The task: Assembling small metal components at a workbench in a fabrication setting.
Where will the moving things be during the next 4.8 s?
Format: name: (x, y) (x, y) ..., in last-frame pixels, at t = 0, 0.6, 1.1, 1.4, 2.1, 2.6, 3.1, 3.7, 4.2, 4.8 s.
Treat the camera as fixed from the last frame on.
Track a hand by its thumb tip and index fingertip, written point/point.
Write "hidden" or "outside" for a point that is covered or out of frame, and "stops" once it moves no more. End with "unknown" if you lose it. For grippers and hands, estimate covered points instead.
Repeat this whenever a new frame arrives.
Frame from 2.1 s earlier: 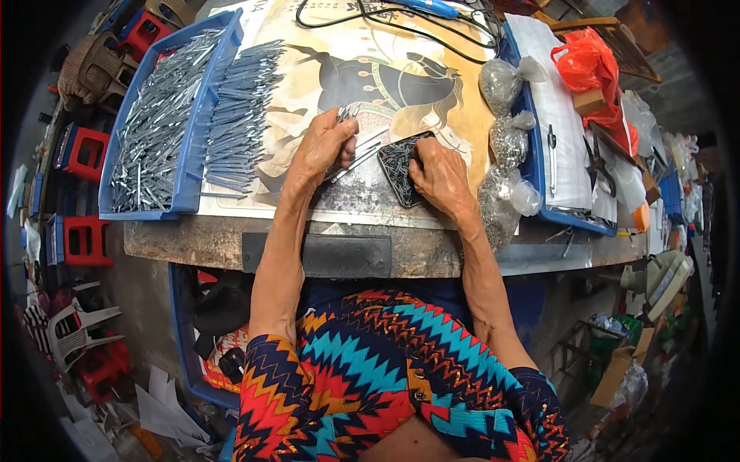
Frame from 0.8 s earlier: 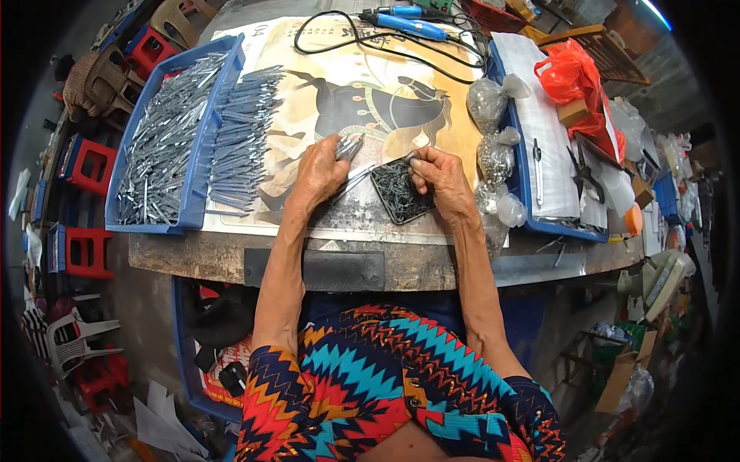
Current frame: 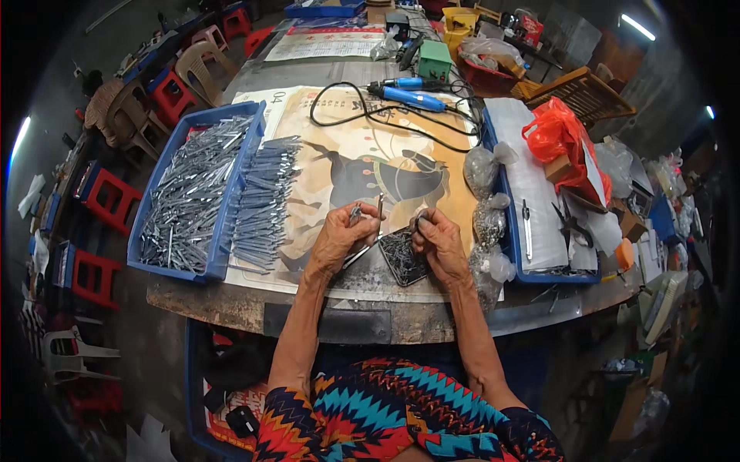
bunch of slim metal compass legs: (355, 216) (372, 219) (387, 231) (388, 232) (387, 228) (381, 223) (342, 215) (354, 223) (360, 223) (353, 209)
left hand: (376, 224)/(379, 219) (395, 234)/(389, 226) (404, 241)/(403, 234) (406, 239)/(405, 235) (405, 240)/(403, 235) (395, 234)/(395, 231) (354, 213)/(357, 217) (359, 235)/(351, 227) (356, 231)/(349, 221) (354, 219)/(350, 216)
right hand: (421, 222)/(418, 221) (417, 219)/(415, 219) (424, 214)/(419, 216) (420, 216)/(416, 219) (416, 219)/(414, 217) (411, 222)/(409, 221) (400, 240)/(402, 233) (409, 242)/(414, 240) stops

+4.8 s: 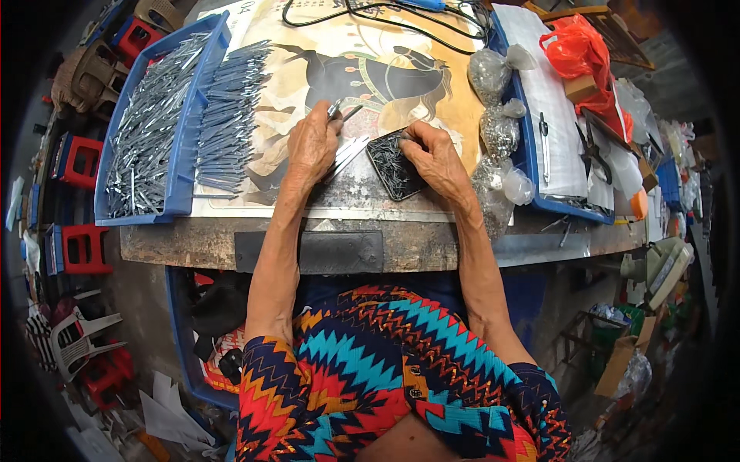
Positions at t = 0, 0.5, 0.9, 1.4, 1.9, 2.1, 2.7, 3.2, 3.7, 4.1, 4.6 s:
bunch of slim metal compass legs: (334, 113) (354, 120) (355, 124) (370, 134) (371, 134) (370, 134) (368, 133) (365, 131) (367, 135) (331, 117) (328, 119)
left hand: (336, 125)/(331, 122) (378, 128)/(375, 130) (383, 134)/(381, 131) (397, 153)/(391, 147) (396, 155)/(391, 149) (396, 154)/(391, 149) (392, 156)/(389, 151) (388, 153)/(385, 150) (391, 160)/(385, 151) (351, 114)/(353, 117) (343, 120)/(341, 126)
right hand: (405, 144)/(412, 146) (403, 136)/(398, 142) (412, 129)/(404, 122) (420, 119)/(411, 118) (416, 121)/(407, 123) (412, 122)/(405, 125) (408, 124)/(403, 132) (412, 120)/(406, 130) (406, 129)/(404, 140) (403, 135)/(404, 138) (396, 151)/(402, 145)

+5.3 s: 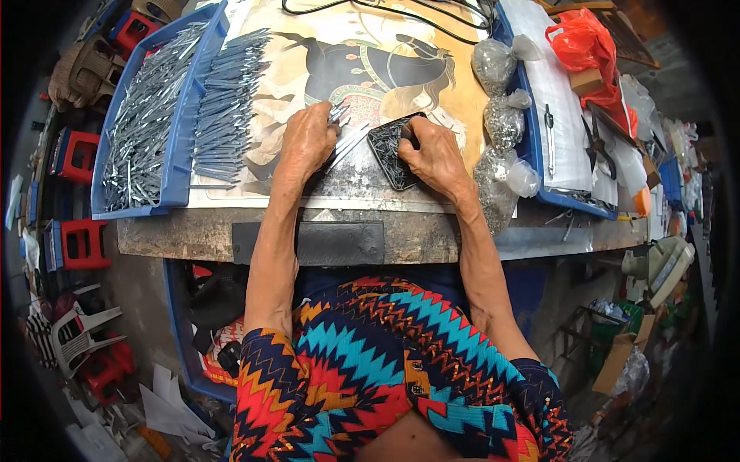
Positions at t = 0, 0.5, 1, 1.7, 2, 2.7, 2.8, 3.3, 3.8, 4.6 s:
bunch of slim metal compass legs: (338, 115) (341, 115) (346, 111) (368, 121) (368, 121) (371, 119) (366, 118) (367, 125) (361, 116) (334, 127)
left hand: (336, 129)/(327, 121) (343, 127)/(335, 113) (370, 124)/(362, 123) (392, 136)/(386, 132) (391, 137)/(387, 133) (391, 137)/(391, 135) (388, 136)/(388, 134) (388, 141)/(387, 139) (380, 123)/(382, 125) (340, 101)/(349, 101)
right hand: (405, 139)/(416, 137) (412, 134)/(418, 133) (406, 131)/(400, 126) (414, 107)/(403, 109) (412, 111)/(401, 113) (406, 115)/(401, 120) (406, 112)/(400, 119) (410, 118)/(407, 127) (414, 113)/(411, 125) (402, 123)/(404, 131)

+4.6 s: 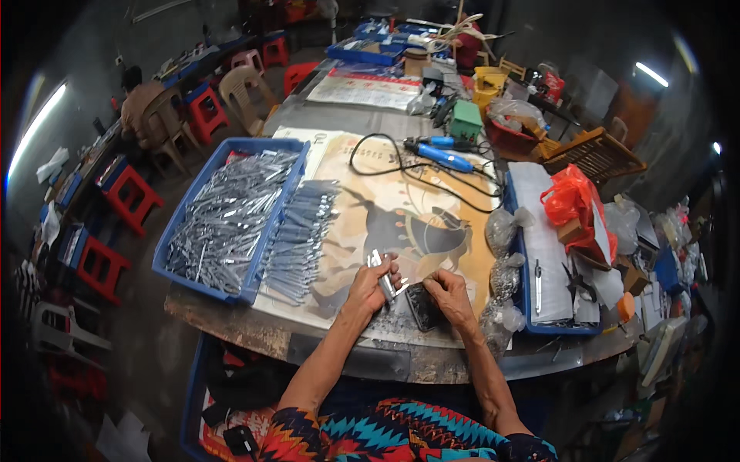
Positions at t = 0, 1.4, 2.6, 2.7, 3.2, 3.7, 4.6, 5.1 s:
bunch of slim metal compass legs: (380, 275) (369, 266) (358, 205) (347, 184) (331, 170) hidden hidden hidden
left hand: (388, 257)/(394, 256) (376, 260)/(382, 269) (368, 213)/(369, 221) (357, 189)/(355, 192) (336, 171)/(335, 164) (328, 185)/(327, 177) (328, 177)/(324, 175) (394, 230)/(397, 221)
right hand: (430, 279)/(431, 284) (485, 257)/(478, 252) (434, 286)/(427, 281) (431, 298)/(423, 293) (427, 317)/(418, 310) (428, 319)/(418, 313) (422, 314)/(412, 311) (426, 305)/(421, 298)

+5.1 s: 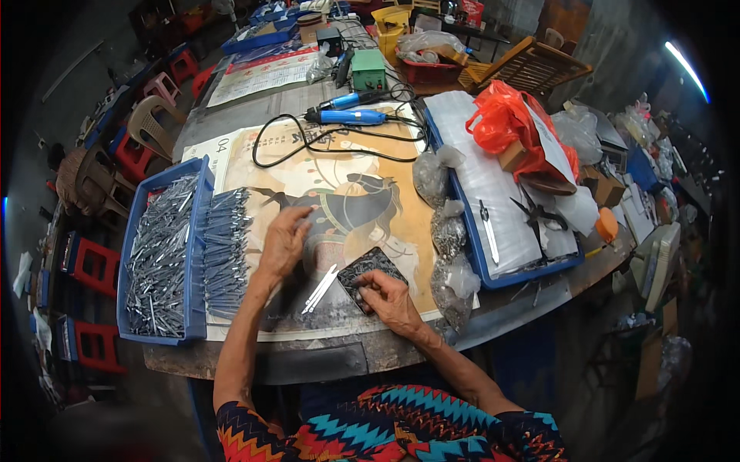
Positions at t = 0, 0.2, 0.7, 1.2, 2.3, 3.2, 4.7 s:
left hand: (304, 223)/(305, 211) (323, 251)/(326, 236) (325, 268)/(327, 253) (323, 261)/(327, 248) (317, 268)/(320, 255) unknown
right hand: (362, 293)/(355, 286) (362, 294)/(356, 286) (358, 272)/(353, 265) (360, 257)/(357, 254) (366, 262)/(362, 257) (362, 265)/(358, 258) (374, 261)/(371, 257)

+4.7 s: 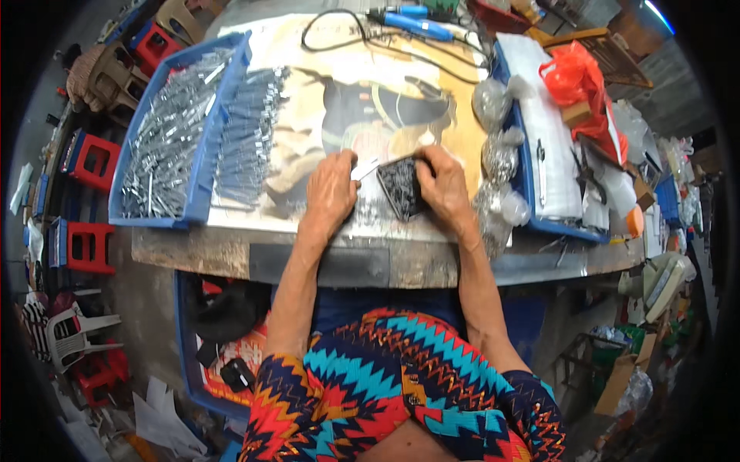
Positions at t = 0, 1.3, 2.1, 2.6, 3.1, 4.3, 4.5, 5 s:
small bunch of shiny metal rods: (362, 173) (356, 163) (353, 152) (365, 159) (381, 158) (397, 171) stops
left hand: (353, 180)/(352, 161) (345, 169)/(345, 161) (353, 151)/(356, 139) (364, 159)/(372, 150) (384, 163)/(392, 161) (399, 177)/(397, 174) stops
right hand: (424, 163)/(421, 159) (422, 164)/(418, 161) (412, 175)/(413, 169) (405, 178)/(411, 174) (405, 179)/(409, 178) (420, 152)/(413, 152) (417, 152)/(411, 154) (419, 155)/(412, 161)

